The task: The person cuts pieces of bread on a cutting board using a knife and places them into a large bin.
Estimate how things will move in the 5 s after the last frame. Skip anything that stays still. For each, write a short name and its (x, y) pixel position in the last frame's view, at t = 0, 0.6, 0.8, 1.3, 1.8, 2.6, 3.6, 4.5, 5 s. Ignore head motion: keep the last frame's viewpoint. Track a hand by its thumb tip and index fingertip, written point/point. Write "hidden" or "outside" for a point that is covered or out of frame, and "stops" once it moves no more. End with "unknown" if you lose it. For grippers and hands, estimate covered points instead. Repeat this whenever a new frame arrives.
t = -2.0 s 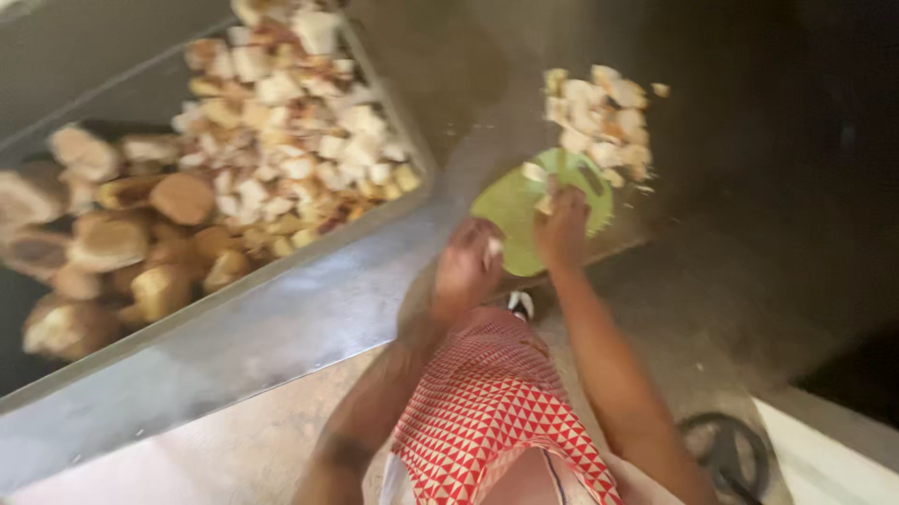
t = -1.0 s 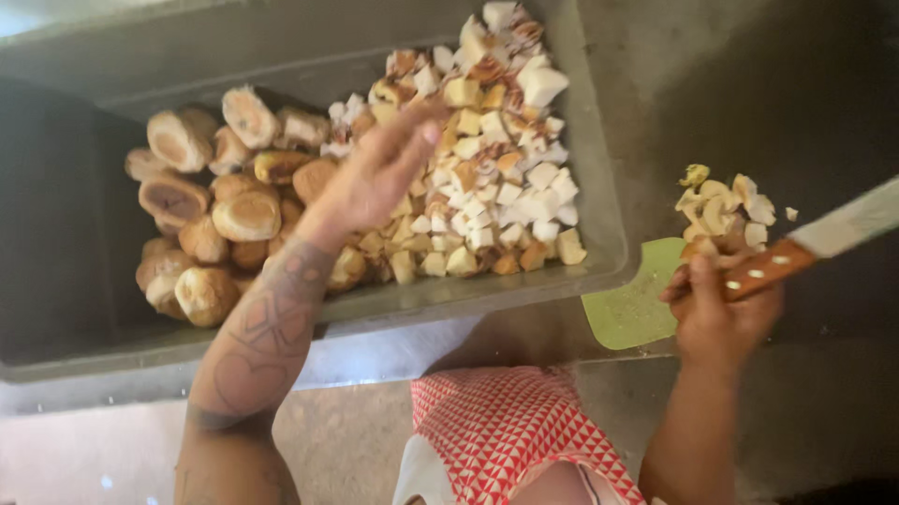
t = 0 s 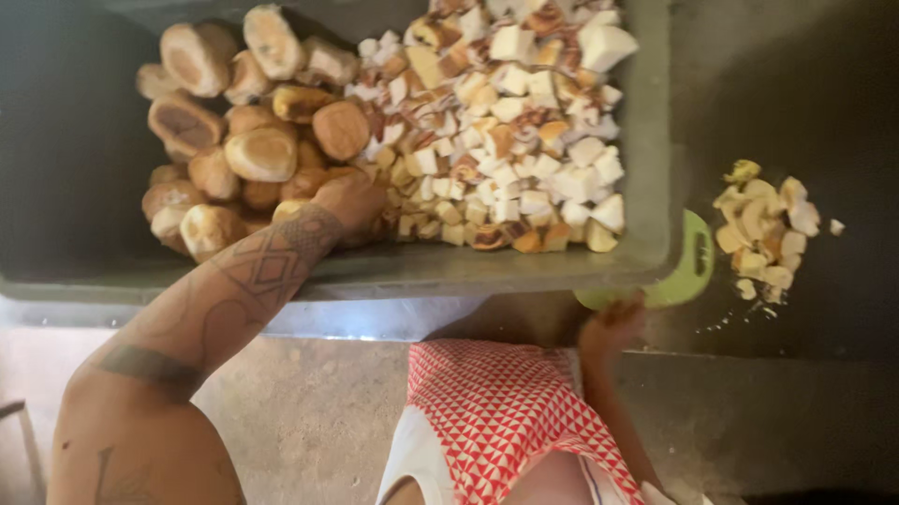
long knife with wooden handle: (742, 301) (693, 258) (745, 286) (670, 335) (637, 326) (630, 318) (620, 324) (630, 309) (624, 320)
golden bread roll: (368, 217) (358, 99) (569, 285) (634, 279) (617, 255) (608, 252) (614, 266) stops
left hand: (375, 223)/(373, 221) (341, 91)/(373, 64) (562, 321)/(564, 237) (631, 304)/(619, 245) (606, 267)/(602, 233) (590, 263)/(593, 227) (596, 271)/(598, 240) (578, 269)/(601, 246) (590, 279)/(593, 232)
right hand: (611, 301)/(641, 294) (621, 310)/(642, 299) (650, 341)/(665, 330) (662, 396)/(670, 394) (658, 402)/(663, 396) (649, 383)/(642, 371) (653, 405)/(644, 398) (651, 369)/(646, 365) (641, 389)/(634, 380)

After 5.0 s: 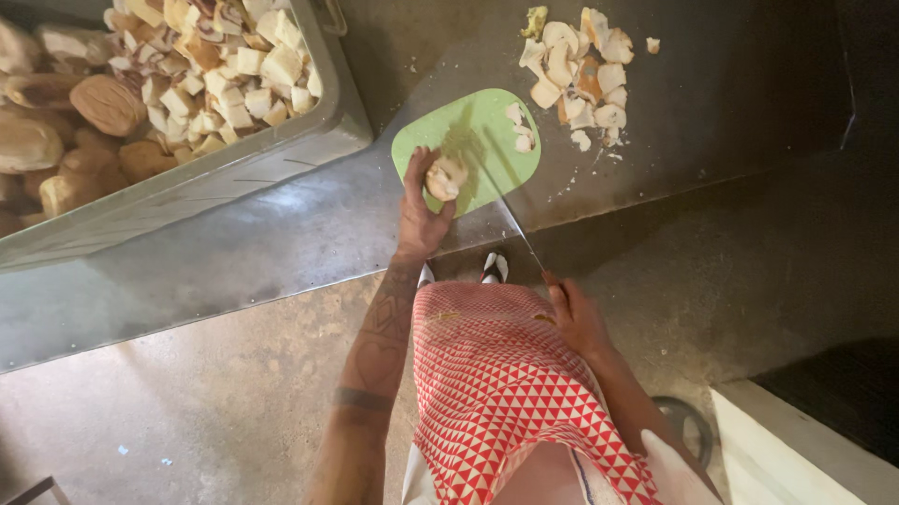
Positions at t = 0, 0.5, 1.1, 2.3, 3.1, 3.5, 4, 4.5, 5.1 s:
long knife with wooden handle: (517, 227) (494, 230) (440, 156) (518, 219) (486, 206) (447, 145) (480, 208) (527, 261) (524, 244)
golden bread roll: (445, 178) (449, 181) (449, 178) (451, 175) (451, 157) (451, 157) (454, 155) (460, 143) (464, 175)
left hand: (453, 198)/(418, 147) (453, 202)/(425, 165) (447, 198)/(432, 160) (442, 159)/(425, 148) (443, 159)/(427, 138) (443, 161)/(431, 140) (443, 190)/(461, 152) (463, 164)/(463, 134) (438, 178)/(450, 131)
right hand: (553, 288)/(552, 283) (551, 299)/(550, 290) (495, 221)/(497, 216) (549, 264)/(552, 266) (527, 263)/(523, 259) (483, 215)/(477, 208) (515, 267)/(511, 255) (572, 329)/(569, 317) (561, 315)/(562, 293)

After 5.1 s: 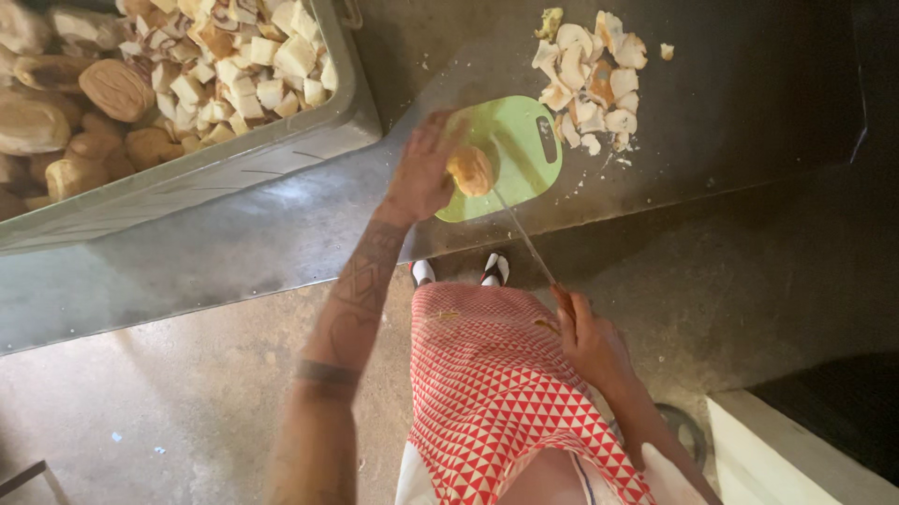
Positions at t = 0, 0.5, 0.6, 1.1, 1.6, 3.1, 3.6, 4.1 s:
long knife with wooden handle: (527, 241) (497, 207) (482, 174) (514, 243) (514, 239) (491, 230) (472, 208) (559, 248)
left hand: (444, 172)/(458, 124) (463, 170)/(478, 168) (458, 168)/(472, 163) (451, 172)/(468, 161) (456, 190)/(441, 148) (449, 188)/(441, 176) (442, 186)/(441, 175) (491, 187)/(447, 128)
right hand: (561, 313)/(563, 291) (518, 252)/(526, 245) (502, 232)/(511, 228) (548, 307)/(558, 295) (553, 314)/(560, 301) (534, 301)/(541, 293) (502, 264)/(512, 261) (583, 328)/(586, 311)

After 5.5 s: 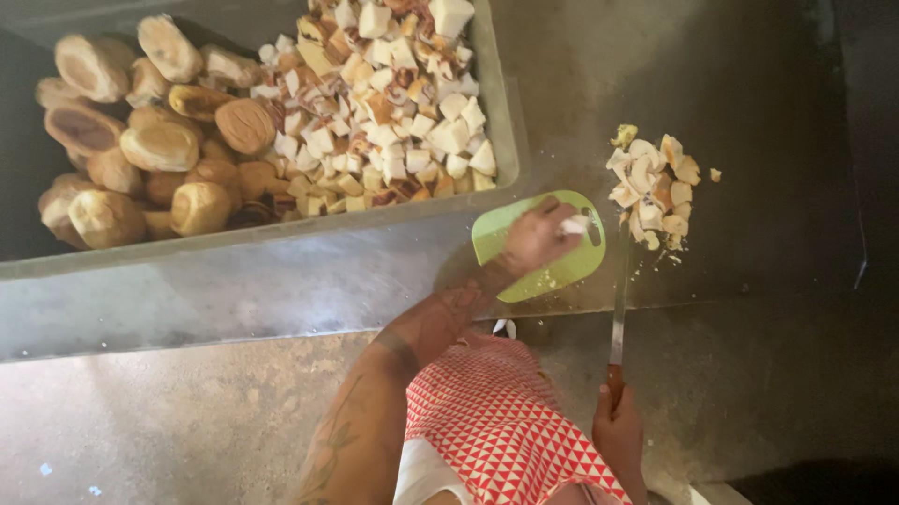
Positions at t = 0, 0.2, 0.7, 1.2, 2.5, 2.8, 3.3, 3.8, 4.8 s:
long knife with wooden handle: (620, 311) (601, 319) (593, 230) hidden (636, 218) (571, 269) (599, 219) (598, 291) (556, 292)
golden bread roll: (569, 224) (626, 255) (472, 120) (419, 139) stops
oval tan bread roll: (260, 180) (260, 180) (260, 180) (260, 180) (264, 191) (260, 128) (462, 284) (557, 286) (500, 237)
left hand: (578, 239)/(578, 218) (621, 271)/(629, 234) (459, 160)/(471, 82) (233, 135)/(221, 97) (273, 194)/(281, 170) (256, 160)/(256, 111) (454, 333)/(417, 208) (554, 320)/(539, 234) (505, 236)/(489, 222)
right hand: (603, 390)/(608, 402) (587, 370)/(594, 380) (555, 318)/(572, 313) (560, 286)/(570, 286) (580, 271)/(590, 261) (552, 301)/(561, 288) (566, 295)/(578, 286) (602, 370)/(613, 368) (579, 379)/(582, 359)

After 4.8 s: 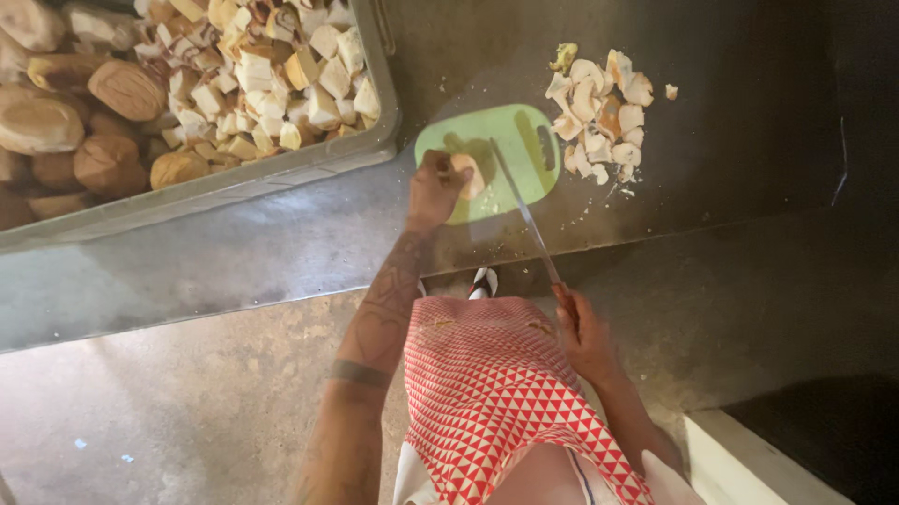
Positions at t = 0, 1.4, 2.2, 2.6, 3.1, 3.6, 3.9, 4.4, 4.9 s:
long knife with wooden handle: (530, 224) (513, 237) (486, 204) (523, 255) (535, 256) (543, 279) (519, 247) (529, 270) (486, 232)
oval tan bread roll: (465, 175) (477, 169) (480, 171) (484, 183) (489, 195) (499, 210) (493, 210) (496, 212) (456, 182)
left hand: (470, 174)/(453, 161) (472, 187)/(467, 157) (464, 185)/(493, 163) (472, 185)/(496, 165) (476, 180)/(464, 183) (483, 202)/(503, 197) (476, 205)/(497, 203) (483, 207)/(493, 207) (447, 181)/(462, 176)
right hand: (561, 309)/(563, 289) (543, 316)/(549, 289) (499, 248)/(509, 241) (561, 326)/(565, 312) (564, 328)/(572, 317) (579, 342)/(585, 330) (542, 289)/(549, 288) (556, 316)/(564, 303) (520, 285)/(528, 278)

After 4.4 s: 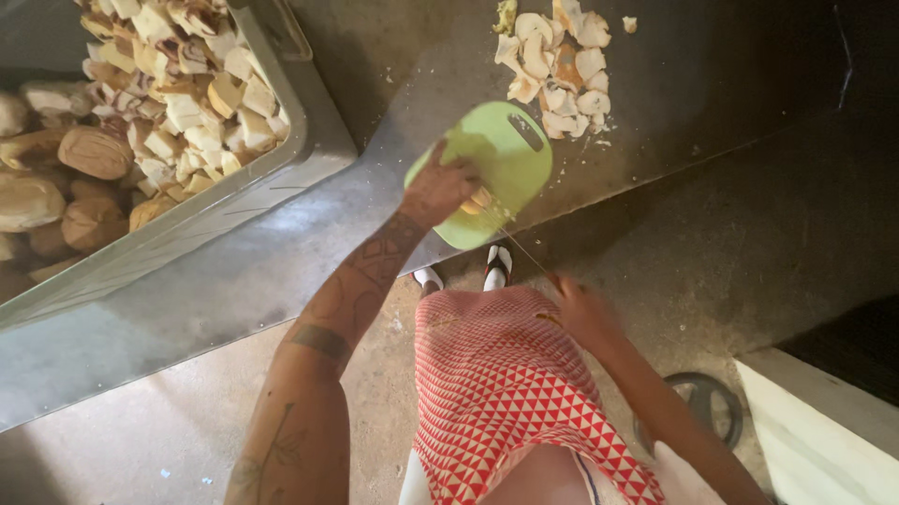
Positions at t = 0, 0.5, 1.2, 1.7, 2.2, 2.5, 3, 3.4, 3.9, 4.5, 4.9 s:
long knife with wooden handle: (523, 250) (472, 219) (517, 235) (485, 224) (436, 163) (472, 220) (476, 231) (454, 201) (447, 197) (562, 237) (576, 223)
oval tan bread roll: (475, 198) (430, 174) (428, 152) (435, 152) (434, 151) (437, 155) (435, 158) (436, 157) (433, 158) (435, 151) (418, 136)
left hand: (462, 195)/(473, 192) (423, 174)/(438, 166) (430, 176)/(421, 151) (431, 176)/(424, 149) (420, 177)/(418, 152) (421, 177)/(417, 152) (419, 182)/(401, 143) (420, 179)/(419, 168) (419, 183)/(419, 171) (465, 173)/(416, 123) (440, 143)/(429, 131)
right hand: (557, 293)/(563, 279) (515, 267)/(523, 259) (567, 321)/(575, 304) (526, 289)/(532, 276) (465, 217)/(475, 211) (512, 283)/(521, 276) (523, 302)/(533, 292) (493, 262)/(502, 253) (474, 247)/(484, 243) (586, 320)/(595, 312) (594, 312)/(604, 309)

